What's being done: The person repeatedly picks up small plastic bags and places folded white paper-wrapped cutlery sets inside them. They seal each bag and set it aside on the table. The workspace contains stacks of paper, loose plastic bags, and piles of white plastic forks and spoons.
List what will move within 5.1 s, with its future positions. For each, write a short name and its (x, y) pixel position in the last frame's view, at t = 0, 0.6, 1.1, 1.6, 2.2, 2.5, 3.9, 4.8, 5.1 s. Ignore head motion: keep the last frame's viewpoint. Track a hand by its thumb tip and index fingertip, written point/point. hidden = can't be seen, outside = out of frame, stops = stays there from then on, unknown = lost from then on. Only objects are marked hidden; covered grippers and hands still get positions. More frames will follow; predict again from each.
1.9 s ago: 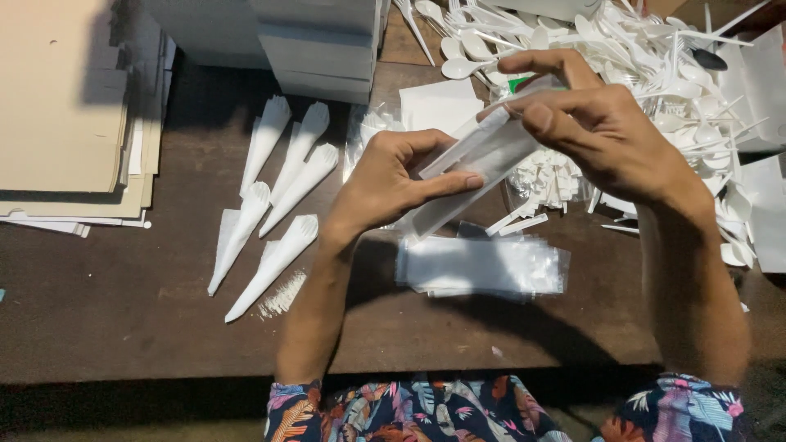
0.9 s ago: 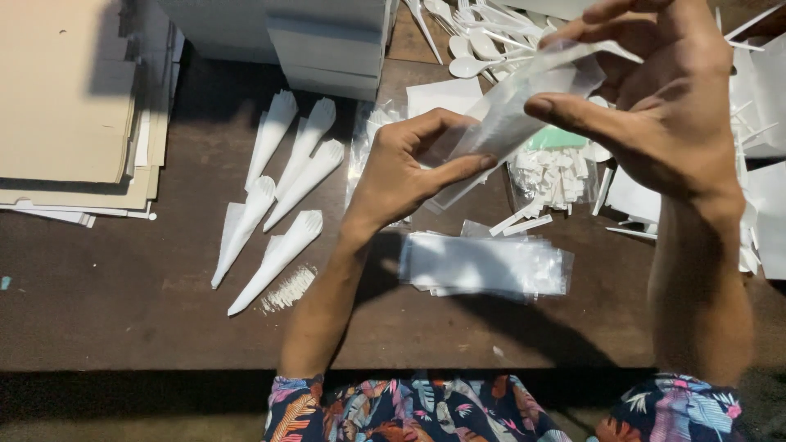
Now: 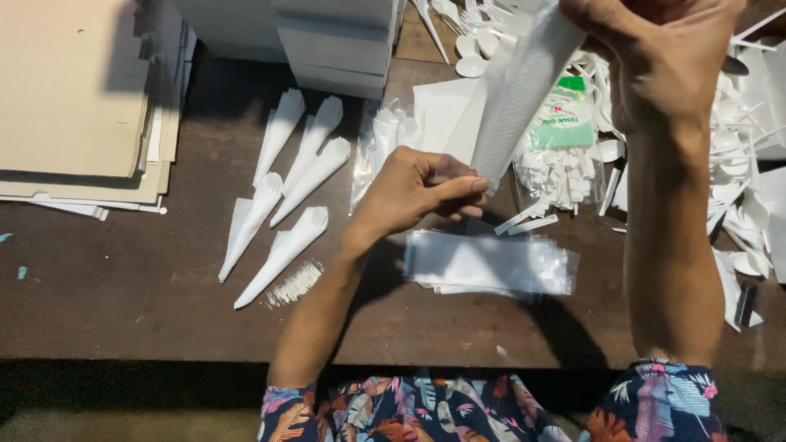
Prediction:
clear bag with wrapped cutlery: (522, 86) (421, 183) (372, 167) (399, 145) stops
clear plastic bag: (488, 262) (488, 262) (488, 262) (488, 262) (488, 262) (484, 257) (490, 183) (522, 164) (521, 176)
left hand: (481, 190)/(483, 189) (415, 254)/(422, 263) (371, 223)/(383, 237) (383, 258)/(377, 271) (397, 283)/(396, 268) (440, 254)/(436, 237) (468, 168)/(460, 147) (467, 166)/(473, 157) (463, 210)/(468, 154)
right hand: outside/(596, 4) (425, 127)/(431, 122) (367, 111)/(372, 113) (388, 98)/(399, 77) (478, 207)/(482, 193) (482, 257)/(486, 242) (475, 158)/(486, 151) (485, 194)/(491, 174) (506, 188)/(511, 176)

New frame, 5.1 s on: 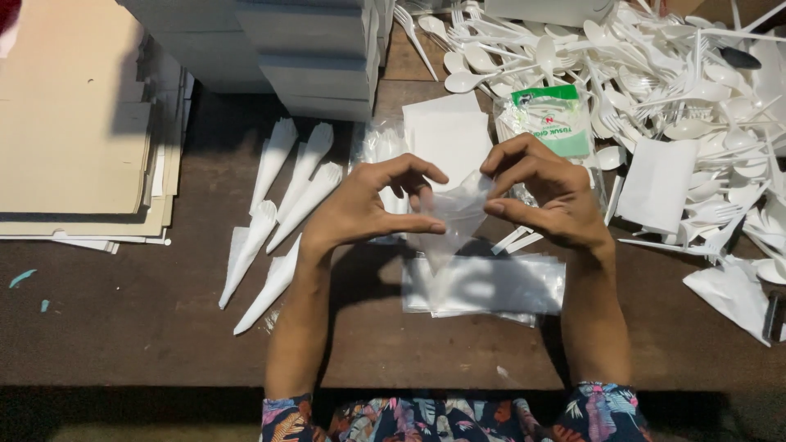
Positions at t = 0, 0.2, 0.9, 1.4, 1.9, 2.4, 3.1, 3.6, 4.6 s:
clear plastic bag: (450, 221) (458, 214) (434, 222) (435, 222) (441, 214) (444, 215) (430, 232) (225, 222) (56, 338)
left hand: (442, 233)/(444, 176) (441, 227)/(444, 191) (441, 215)/(441, 201) (440, 205)/(447, 206) (435, 193)/(445, 199) (435, 194)/(448, 202) (449, 270)/(465, 190) (307, 225)/(299, 181) (217, 307)/(191, 257)
right hand: (487, 208)/(491, 196) (497, 213)/(501, 194) (515, 193)/(486, 205) (492, 207)/(497, 218) (521, 199)/(508, 182) (504, 215)/(495, 211) (471, 244)/(470, 211) (395, 207)/(390, 192) (301, 269)/(276, 254)

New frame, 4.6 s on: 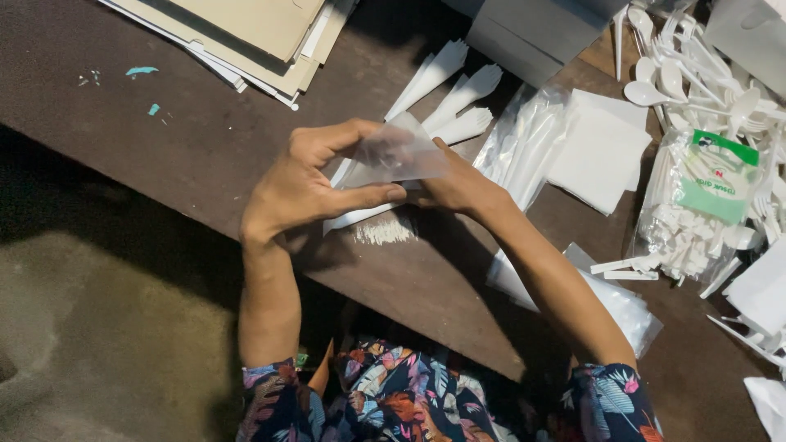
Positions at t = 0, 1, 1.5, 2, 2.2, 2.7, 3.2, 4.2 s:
clear plastic bag: (395, 153) (595, 165) (689, 207) (656, 200) (650, 199) (676, 237) (669, 232) (690, 204)
white paper-wrapped cutlery set: (381, 206) (722, 227) outside outside (778, 254) (766, 245) (763, 237) outside
left hand: (398, 199)/(408, 137) (586, 200)/(614, 152) (666, 244)/(727, 196) (643, 222)/(683, 180) (633, 219)/(679, 176) (674, 279)/(730, 218) (686, 244)/(715, 219) (698, 223)/(731, 180)
right hand: (411, 200)/(396, 175) (722, 265)/(731, 243) outside outside outside (755, 286)/(759, 258) (733, 268)/(740, 222) (770, 221)/outside

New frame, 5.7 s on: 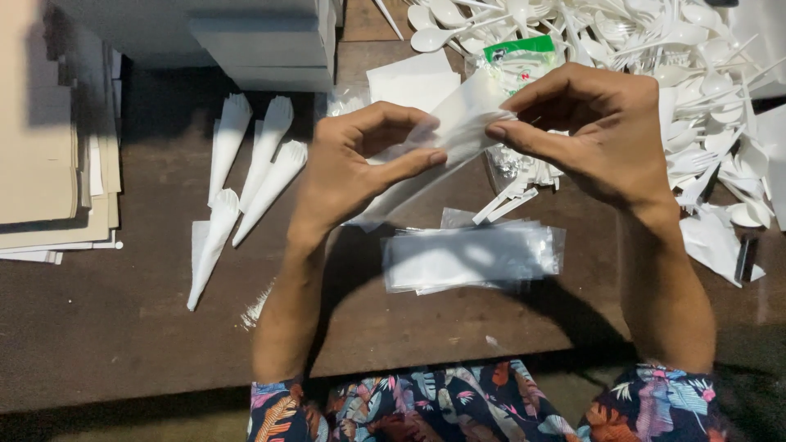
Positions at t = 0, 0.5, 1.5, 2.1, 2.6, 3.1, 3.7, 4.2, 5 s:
clear plastic bag: (436, 150) (456, 133) (440, 164) (439, 170) (433, 169) (420, 162) (419, 151) (481, 123) (372, 190)
white paper-wrapped cutlery set: (442, 155) (454, 148) (451, 167) (452, 169) (445, 170) (436, 162) (433, 151) (489, 125) (383, 181)
white paper-wrapped toothpick: (494, 205) (484, 212) (589, 91) (472, 127) (451, 125) hidden hidden hidden hidden
left hand: (441, 163)/(432, 120) (439, 158)/(434, 120) (445, 175)/(443, 137) (452, 178)/(450, 134) (450, 159)/(447, 117) (448, 154)/(442, 110) (439, 142)/(424, 115) (463, 178)/(450, 161) (371, 244)/(374, 244)
right hand: (491, 133)/(509, 104) (518, 217)/(479, 197) (625, 83)/(664, 72) (516, 115)/(526, 89) (522, 92)/(490, 102) (478, 112)/(459, 89) (465, 102)/(471, 75) (531, 40)/(542, 26) (384, 123)/(384, 116)

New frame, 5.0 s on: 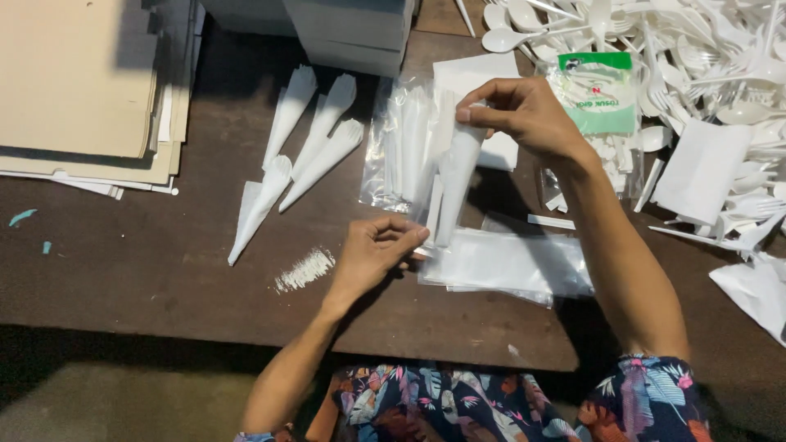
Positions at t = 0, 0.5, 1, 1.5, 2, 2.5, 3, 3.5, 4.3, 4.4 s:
clear plastic bag: (452, 178) (385, 159) (374, 166) stops
white paper-wrapped cutlery set: (457, 172) (386, 155) (378, 171) stops
white paper-wrapped cutlery set: (325, 160) (325, 160) (324, 162) (327, 164) (326, 190) (329, 204) (335, 235) (353, 299) (464, 224) (473, 216)
left hand: (423, 234)/(424, 235) (364, 201)/(356, 200) (296, 190)/(285, 181) (312, 201)/(301, 191) (302, 223)/(297, 214) (303, 233)/(296, 226) (308, 225)/(309, 222) (330, 253)/(376, 318) (463, 241)/(466, 227) (473, 233)/(477, 221)
right hand: (458, 118)/(459, 111) (383, 102)/(390, 87) (335, 143)/(341, 117) (340, 153)/(344, 127) (344, 182)/(339, 168) (338, 199)/(342, 186) (340, 225)/(348, 213) (376, 266)/(387, 251) (484, 229)/(483, 212) (489, 218)/(479, 201)

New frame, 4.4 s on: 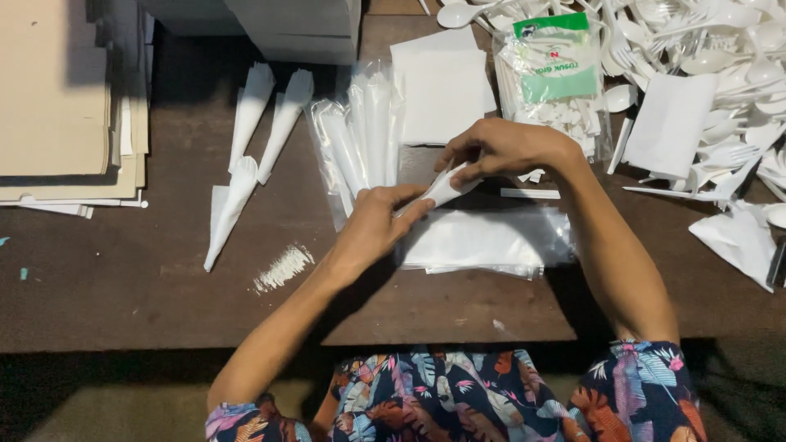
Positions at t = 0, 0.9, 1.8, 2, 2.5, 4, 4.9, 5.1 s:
white paper-wrapped cutlery set: (440, 190) (538, 137) (590, 146) (542, 155) (488, 125) (537, 91) (619, 51) (618, 49)
clear plastic bag: (485, 239) (477, 238) (477, 186) (459, 107) (383, 83) (456, 138) (435, 134) (434, 132)
left hand: (435, 205)/(439, 193) (499, 168)/(494, 161) (511, 143)/(511, 139) (440, 60)/(435, 45) (345, 48)/(322, 42) (467, 109)/(460, 87) (468, 83)/(467, 75) (469, 83)/(468, 75)
right hand: (451, 189)/(442, 174) (541, 117)/(515, 108) (577, 133)/(553, 124) (549, 119)/(510, 131) (450, 126)/(449, 125) (494, 96)/(494, 102) (644, 35)/(630, 1) (640, 38)/(628, 3)

